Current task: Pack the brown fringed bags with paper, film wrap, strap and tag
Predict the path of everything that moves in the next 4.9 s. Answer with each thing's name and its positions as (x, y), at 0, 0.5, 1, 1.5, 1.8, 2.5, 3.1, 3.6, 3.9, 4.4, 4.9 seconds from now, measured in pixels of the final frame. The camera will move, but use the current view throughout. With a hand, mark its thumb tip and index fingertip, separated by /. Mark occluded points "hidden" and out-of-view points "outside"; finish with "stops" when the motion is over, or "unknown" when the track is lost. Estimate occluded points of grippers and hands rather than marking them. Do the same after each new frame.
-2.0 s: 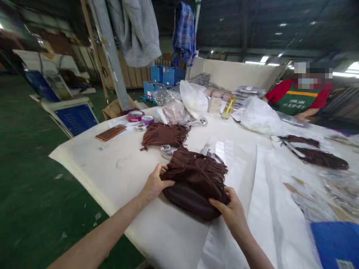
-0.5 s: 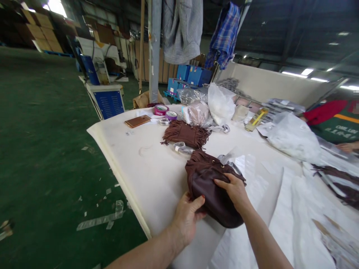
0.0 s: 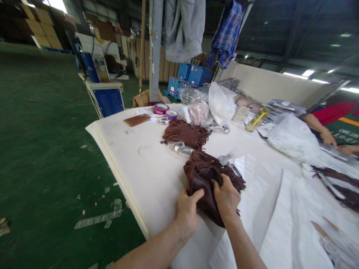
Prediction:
brown fringed bag: (212, 185) (211, 187) (210, 189) (209, 190) (210, 191) (209, 192) (208, 192) (208, 192) (207, 191) (209, 191) (205, 190)
left hand: (204, 191)/(198, 186) (204, 204)/(199, 191) (197, 199)/(195, 199) (187, 192)/(182, 194) (195, 187)/(192, 167) (191, 188)/(204, 165) (182, 182)/(185, 187) (185, 189)/(197, 194) (184, 190)/(198, 194) (175, 189)/(193, 190) (210, 195)/(213, 183)
right hand: (216, 179)/(218, 177) (213, 181)/(213, 179) (213, 182)/(213, 180) (211, 185)/(213, 183) (211, 187)/(213, 184) (218, 199)/(215, 183) (235, 229)/(227, 218) (236, 228)/(234, 227) (227, 235)/(217, 211) (216, 221)/(207, 216) (228, 223)/(218, 207)

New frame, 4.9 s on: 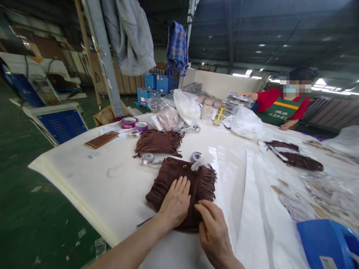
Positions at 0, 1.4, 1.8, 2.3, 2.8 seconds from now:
brown fringed bag: (182, 191) (180, 192) (180, 191) (184, 192) (183, 182)
translucent film strip: (227, 205) (227, 205) (227, 205) (227, 205) (227, 228)
left hand: (189, 195)/(190, 182) (196, 200)/(191, 184) (191, 203)/(194, 199) (187, 227)/(189, 208) (172, 200)/(185, 191)
right hand: (205, 215)/(194, 203) (198, 178)/(200, 171) (200, 200)/(197, 190) (193, 224)/(188, 212) (214, 258)/(209, 242)

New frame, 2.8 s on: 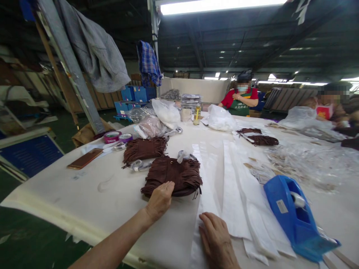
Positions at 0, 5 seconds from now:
brown fringed bag: (172, 177) (197, 168)
translucent film strip: (208, 198) (213, 153)
right hand: (204, 227)/(199, 216) (214, 170)/(212, 169)

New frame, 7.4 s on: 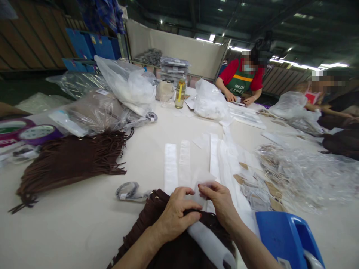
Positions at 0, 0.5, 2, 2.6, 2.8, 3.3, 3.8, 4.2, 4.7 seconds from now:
brown fringed bag: (174, 239) (169, 244) (169, 241) (168, 244) (167, 245) (169, 247) (172, 247) (173, 251) outside
translucent film strip: (202, 191) (201, 196) (198, 191) (186, 198) (186, 197) (198, 195) (196, 188) (200, 190) (204, 225)
left hand: (197, 216)/(202, 212) (201, 251)/(196, 237) (181, 253)/(188, 244) (179, 248)/(181, 236) (175, 251)/(178, 240) (175, 256)/(181, 241) (182, 249)/(186, 240) (184, 255)/(188, 237) (183, 250)/(188, 233)
right hand: (199, 186)/(202, 189) (199, 184)/(199, 189) (194, 189)/(193, 193) (188, 195)/(184, 197) (188, 195)/(183, 199) (195, 181)/(194, 185) (199, 162)/(200, 166) (202, 160)/(203, 165) (208, 186)/(208, 190)

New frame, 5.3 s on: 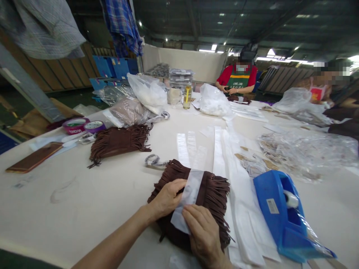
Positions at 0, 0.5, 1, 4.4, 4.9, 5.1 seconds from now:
brown fringed bag: (192, 203) (190, 202) (189, 202) (191, 210) (188, 211) (188, 205)
translucent film strip: (189, 196) (190, 193) (189, 197) (191, 203) (187, 204) (188, 199)
left hand: (185, 192)/(195, 186) (184, 212)/(195, 209) (180, 219)/(192, 215) (177, 244)/(187, 239) (174, 236)/(183, 238) (171, 225)/(183, 229)
right hand: (194, 219)/(181, 213) (186, 234)/(177, 224) (187, 242)/(176, 232) unknown

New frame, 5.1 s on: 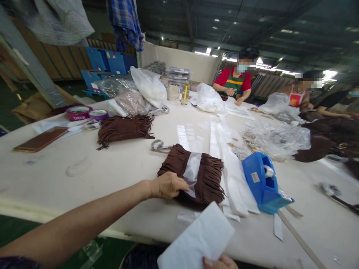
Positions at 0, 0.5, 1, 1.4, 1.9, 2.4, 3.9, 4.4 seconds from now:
brown fringed bag: (192, 175) (192, 175) (193, 175) (193, 174) (191, 174) (191, 174) (192, 171) (193, 166)
folded white paper pad: hidden (197, 213) (195, 200) (201, 200) (200, 200) (195, 202) (201, 198) (201, 198)
left hand: (178, 189)/(188, 192) (176, 187)/(190, 192) (179, 186)/(189, 191) (185, 198)/(191, 193) (184, 199)/(192, 193) (188, 201)/(193, 195) (188, 196)/(194, 192) (189, 187)/(195, 184)

